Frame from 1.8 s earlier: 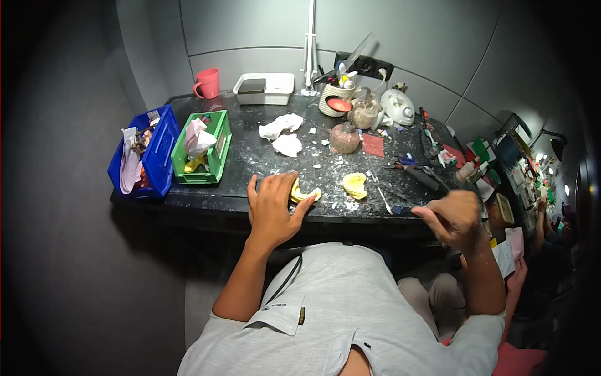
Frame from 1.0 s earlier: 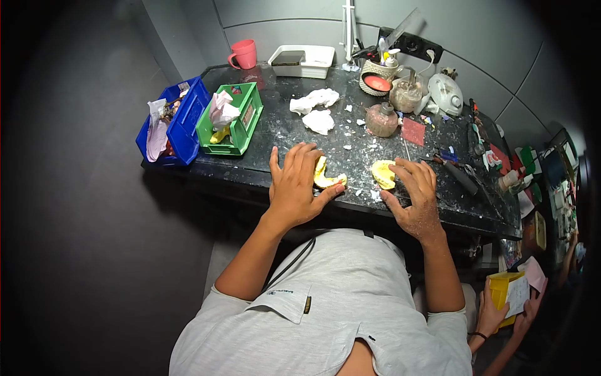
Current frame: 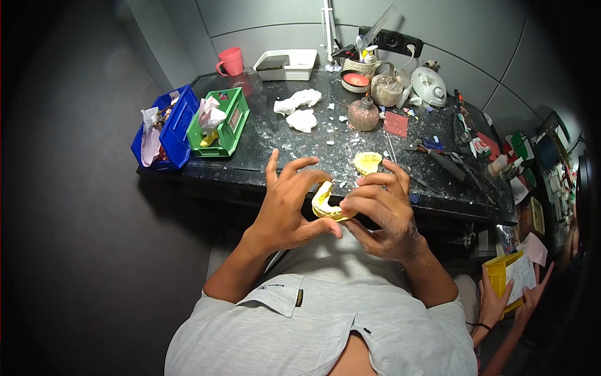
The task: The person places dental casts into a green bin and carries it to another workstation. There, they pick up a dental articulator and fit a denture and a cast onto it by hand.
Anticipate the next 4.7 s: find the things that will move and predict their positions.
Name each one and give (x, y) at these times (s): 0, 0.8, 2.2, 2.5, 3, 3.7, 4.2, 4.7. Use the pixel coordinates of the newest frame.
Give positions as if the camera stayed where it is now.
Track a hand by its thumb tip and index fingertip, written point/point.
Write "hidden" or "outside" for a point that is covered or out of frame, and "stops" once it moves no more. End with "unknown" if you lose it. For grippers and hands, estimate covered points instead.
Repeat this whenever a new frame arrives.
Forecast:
yellow horseshoe-shaped lower dental cast: (327, 205) (342, 230) (208, 107) (215, 109) (251, 195) (315, 274) (319, 285) (328, 300)
yellow upper dental cast with palate: (367, 163) (367, 163) (367, 163) (367, 163) (372, 165) (346, 245) hidden hidden
green plastic bin with pink paper: (218, 123) (218, 123) (218, 123) (227, 118) (271, 190) (330, 244) (328, 256) (329, 268)
left hand: (343, 240)/(327, 182) (353, 265)/(348, 202) (222, 105)/(204, 105) (238, 118)/(202, 105) (261, 211)/(239, 159) (318, 285)/(309, 252) (325, 298)/(305, 239) (332, 299)/(309, 231)
right hand: (347, 221)/(346, 208) (359, 250)/(359, 236) (443, 241)/(447, 231) (404, 217)/(409, 199) (365, 180)/(379, 152) (339, 268)/(348, 227) (338, 303)/(340, 276) (348, 301)/(355, 294)

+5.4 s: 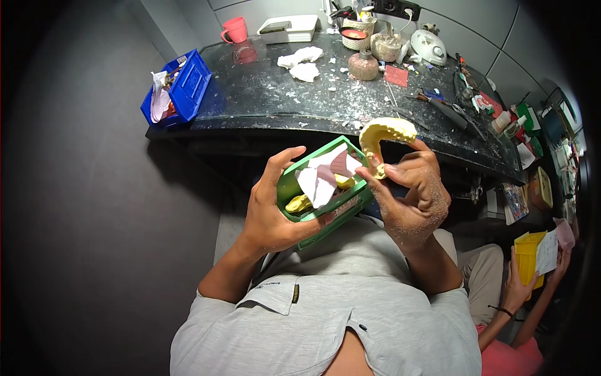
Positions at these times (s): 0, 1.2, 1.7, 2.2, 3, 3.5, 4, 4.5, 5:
yellow horseshoe-shaped lower dental cast: (383, 138) (408, 141) (468, 115) (478, 145) (476, 113) (473, 114) (469, 115) (470, 119) (476, 136)
yellow upper dental cast with palate: (344, 181) hidden (263, 81) (261, 67) (259, 51) (261, 56) (262, 61) (266, 57) (267, 52)
green plastic bin with pink paper: (324, 190) (326, 192) (258, 106) (241, 91) (250, 71) (252, 79) (254, 85) (258, 80) (255, 80)
left hand: (326, 218)/(303, 148) (328, 222)/(323, 183) (250, 121)/(234, 93) (246, 91)/(223, 86) (263, 78)/(236, 65) unknown
right hand: (364, 177)/(384, 177) (369, 170)/(395, 175) (452, 129)/(469, 128) (475, 152)/(481, 152) (468, 113)/(476, 114) unknown

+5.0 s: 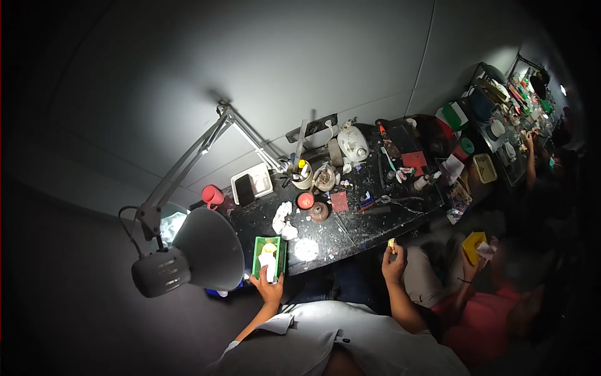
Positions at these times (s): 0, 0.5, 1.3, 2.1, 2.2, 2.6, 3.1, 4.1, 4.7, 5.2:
yellow horseshoe-shaped lower dental cast: (392, 244) (353, 253) (323, 238) (398, 237) (383, 243) (331, 247) hidden hidden (373, 257) (532, 210)
yellow upper dental cast with palate: (269, 248) (290, 242) (339, 227) (413, 231) (400, 236) (347, 239) hidden hidden (390, 256) (538, 225)
green plastic bin with pink paper: (269, 259) (279, 267) (330, 242) (399, 242) (385, 245) (332, 250) (324, 258) (308, 271) (373, 260) (529, 217)
left hand: (281, 275)/(265, 265) (286, 285)/(270, 274) (328, 271)/(321, 253) (375, 267)/(396, 242) (363, 268)/(379, 244) (314, 275)/(320, 252) unknown
right hand: (388, 247)/(393, 244) (352, 260)/(356, 252) (401, 280)/(405, 272) (430, 330)/(435, 325) (430, 329)/(435, 324) (432, 302)/(437, 295) (440, 265)/(443, 263) (411, 288)/(415, 286) (422, 316)/(423, 317) (421, 334)/(419, 334)

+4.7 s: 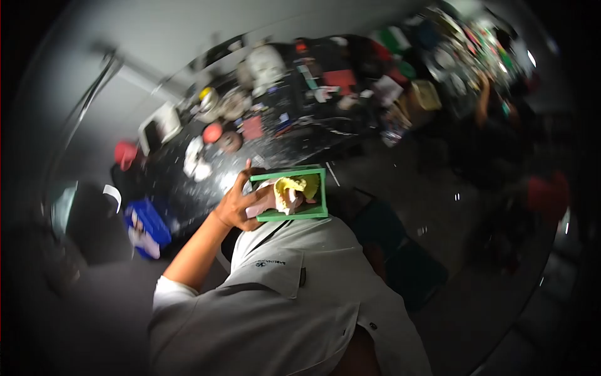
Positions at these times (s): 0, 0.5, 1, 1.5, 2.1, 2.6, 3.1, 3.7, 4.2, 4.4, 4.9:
yellow horseshoe-shaped lower dental cast: (288, 191) (490, 148) (532, 207) (519, 228) (531, 226) (544, 210) (544, 188) (545, 148) (542, 131) (543, 123) (538, 100)
yellow upper dental cast with palate: (309, 187) (496, 167) (525, 227) (518, 238) (530, 235) (544, 216) (545, 194) (546, 150) (542, 129) (540, 121) (535, 104)
green plastic bin with pink paper: (289, 194) (486, 155) (522, 215) (518, 226) (531, 227) (543, 211) (544, 191) (546, 150) (540, 133) (540, 128) (535, 106)
left hand: (261, 218)/(272, 188) (467, 172)/(482, 146) (516, 206)/(530, 198) (513, 214)/(523, 217) (530, 220)/(535, 219) (541, 207)/(545, 205) (542, 194)/(545, 188) (544, 157)/(546, 150) (540, 139)/(541, 133) (540, 134)/(541, 128) (536, 112)/(536, 107)
right hand: (364, 247)/(365, 247) (366, 265)/(365, 265) (354, 265)/(359, 272) (389, 253)/(383, 256) (516, 242)/(515, 239) (541, 225)/(540, 223) (543, 201)/(544, 192) (551, 159)/(550, 150) (542, 131)/(541, 129) (544, 124)/(542, 121) (539, 99)/(538, 98)

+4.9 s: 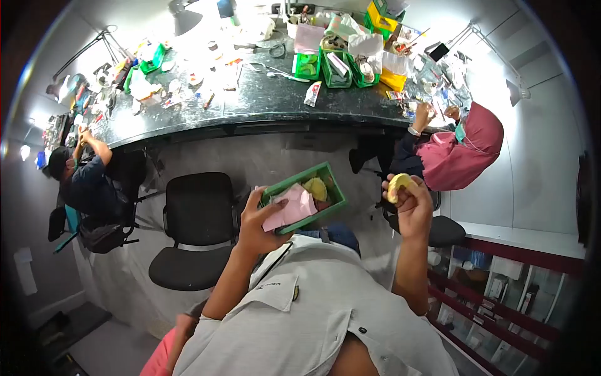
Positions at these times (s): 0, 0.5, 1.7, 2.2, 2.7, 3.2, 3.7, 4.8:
yellow horseshoe-shaped lower dental cast: (399, 186) (413, 104) (411, 97) (408, 99) stops
yellow upper dental cast with palate: (316, 189) (298, 112) hidden hidden hidden (320, 61) stops
green plastic bin with pink paper: (300, 199) (292, 124) (311, 68) (313, 68) (315, 65) stops
left hand: (292, 227)/(287, 201) (302, 149)/(286, 132) (315, 80)/(300, 69) (315, 79)/(304, 68) (317, 78)/(306, 65) stops
right hand: (414, 181)/(409, 174) (422, 101)/(410, 96) (423, 98)/(414, 94) (420, 100)/(412, 96) (419, 100)/(412, 97) (417, 101)/(412, 99) (409, 102)/(411, 99) (406, 101)/(410, 98)

